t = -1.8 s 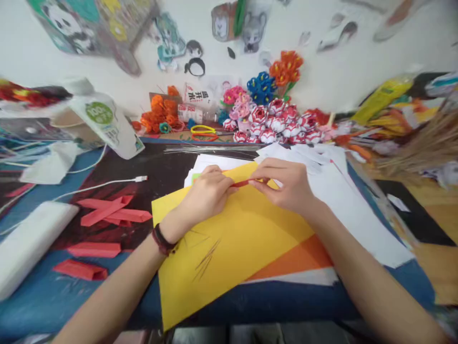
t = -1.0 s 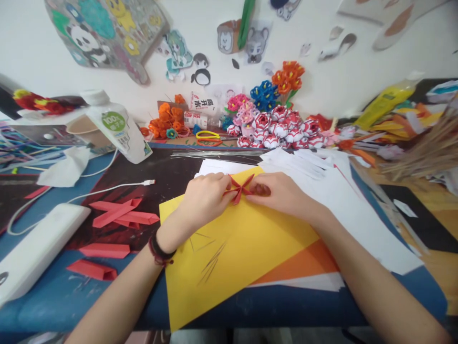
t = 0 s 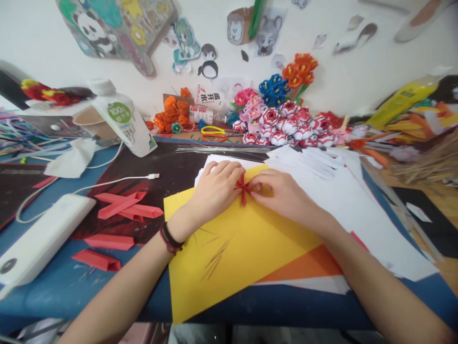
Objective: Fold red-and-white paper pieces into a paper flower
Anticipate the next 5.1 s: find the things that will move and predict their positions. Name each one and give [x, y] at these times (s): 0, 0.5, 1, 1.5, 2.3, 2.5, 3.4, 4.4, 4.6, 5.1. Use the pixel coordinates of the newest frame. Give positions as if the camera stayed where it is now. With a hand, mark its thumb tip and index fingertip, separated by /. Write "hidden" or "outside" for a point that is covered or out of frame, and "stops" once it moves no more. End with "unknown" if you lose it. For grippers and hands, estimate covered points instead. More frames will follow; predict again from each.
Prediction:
red-and-white folded paper flower: [244, 188] [238, 179] [247, 185] [255, 191] [255, 190] [249, 187] [244, 177] stops
left hand: [241, 184]/[244, 177] [237, 182]/[231, 175] [244, 186]/[244, 187] [252, 189]/[251, 196] [253, 188]/[249, 193] [245, 187]/[247, 189] [240, 179]/[236, 170] [244, 187]/[243, 182] [246, 188]/[243, 184] [247, 190]/[242, 189]

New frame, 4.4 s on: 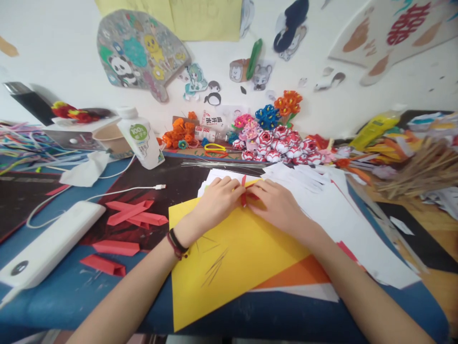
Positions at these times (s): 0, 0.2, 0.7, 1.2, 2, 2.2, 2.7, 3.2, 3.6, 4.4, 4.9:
left hand: [243, 198]/[242, 194] [244, 199]/[242, 195] [246, 200]/[241, 200] [244, 201]/[240, 202] [245, 201]/[241, 202] [245, 201]/[240, 203] [246, 199]/[247, 197] stops

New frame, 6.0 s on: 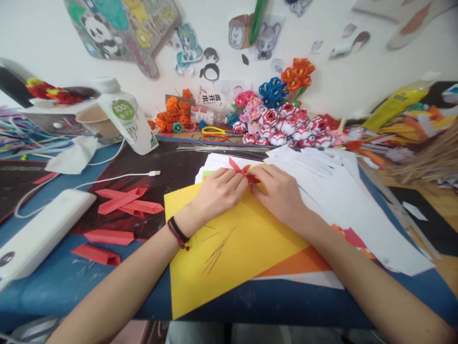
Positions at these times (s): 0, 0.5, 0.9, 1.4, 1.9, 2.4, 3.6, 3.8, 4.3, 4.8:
red-and-white folded paper flower: [245, 173] [246, 175] [246, 175] [253, 181] [251, 176] [250, 187] [253, 173] [254, 173] [256, 178] [249, 171]
left hand: [244, 182]/[242, 186] [250, 189]/[241, 194] [250, 189]/[241, 195] [250, 184]/[247, 184] [248, 176]/[245, 178] [243, 182]/[248, 187] [247, 180]/[245, 177] [248, 180]/[246, 178] [252, 184]/[247, 184] [249, 182]/[245, 184]
right hand: [256, 182]/[249, 179] [261, 186]/[258, 195] [265, 188]/[258, 197] [266, 185]/[263, 190] [258, 175]/[253, 177] [252, 182]/[254, 188] [257, 169]/[256, 173] [260, 169]/[260, 172] [259, 171]/[258, 176] [253, 180]/[253, 179]

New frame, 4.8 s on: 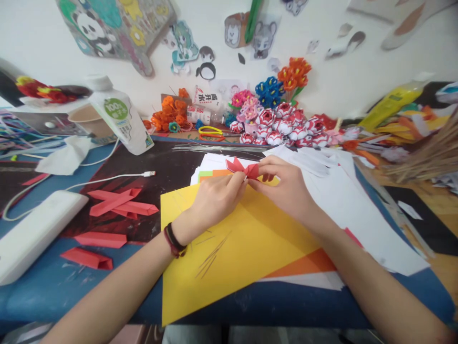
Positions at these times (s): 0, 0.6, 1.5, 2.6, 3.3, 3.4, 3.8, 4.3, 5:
red-and-white folded paper flower: [245, 171] [247, 170] [246, 173] [256, 184] [257, 179] [257, 179] [255, 178] [246, 171] [249, 176]
left hand: [244, 182]/[240, 185] [244, 181]/[242, 181] [243, 180]/[241, 183] [250, 189]/[251, 188] [251, 186]/[249, 188] [251, 186]/[248, 187] [245, 182]/[245, 182] [238, 170]/[238, 174] [244, 174]/[240, 179]
right hand: [249, 180]/[248, 179] [249, 176]/[252, 177] [246, 179]/[247, 179] [257, 176]/[256, 186] [262, 169]/[263, 175] [263, 169]/[264, 174] [264, 167]/[261, 174] [259, 180]/[258, 163] [252, 184]/[244, 178]

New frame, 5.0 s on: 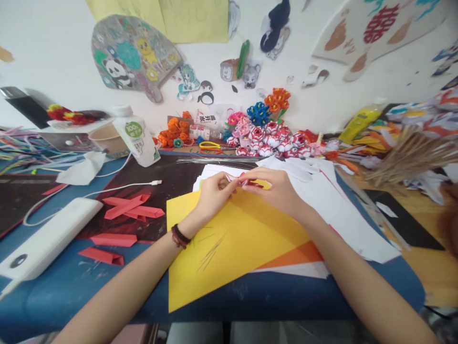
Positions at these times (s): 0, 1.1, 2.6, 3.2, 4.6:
right hand: [245, 186]/[239, 182] [245, 185]/[240, 182] [250, 182]/[246, 183] [251, 181]/[248, 183] [248, 187]/[245, 193]

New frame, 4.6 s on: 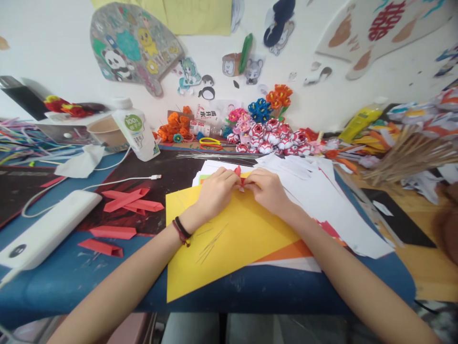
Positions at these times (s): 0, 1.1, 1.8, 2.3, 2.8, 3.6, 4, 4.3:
red-and-white folded paper flower: [240, 180] [241, 178] [247, 178] [247, 178] [249, 186] [248, 179] stops
left hand: [239, 183]/[239, 187] [238, 179]/[236, 183] [249, 186]/[240, 185] [244, 181]/[241, 184] [244, 182]/[240, 188] [246, 191]/[248, 191] [246, 193]/[249, 195] [247, 195]/[249, 197]
right hand: [247, 183]/[244, 189] [244, 178]/[246, 183] [249, 176]/[252, 180] [245, 176]/[248, 180] [246, 178]/[249, 183] [251, 175]/[253, 178] stops

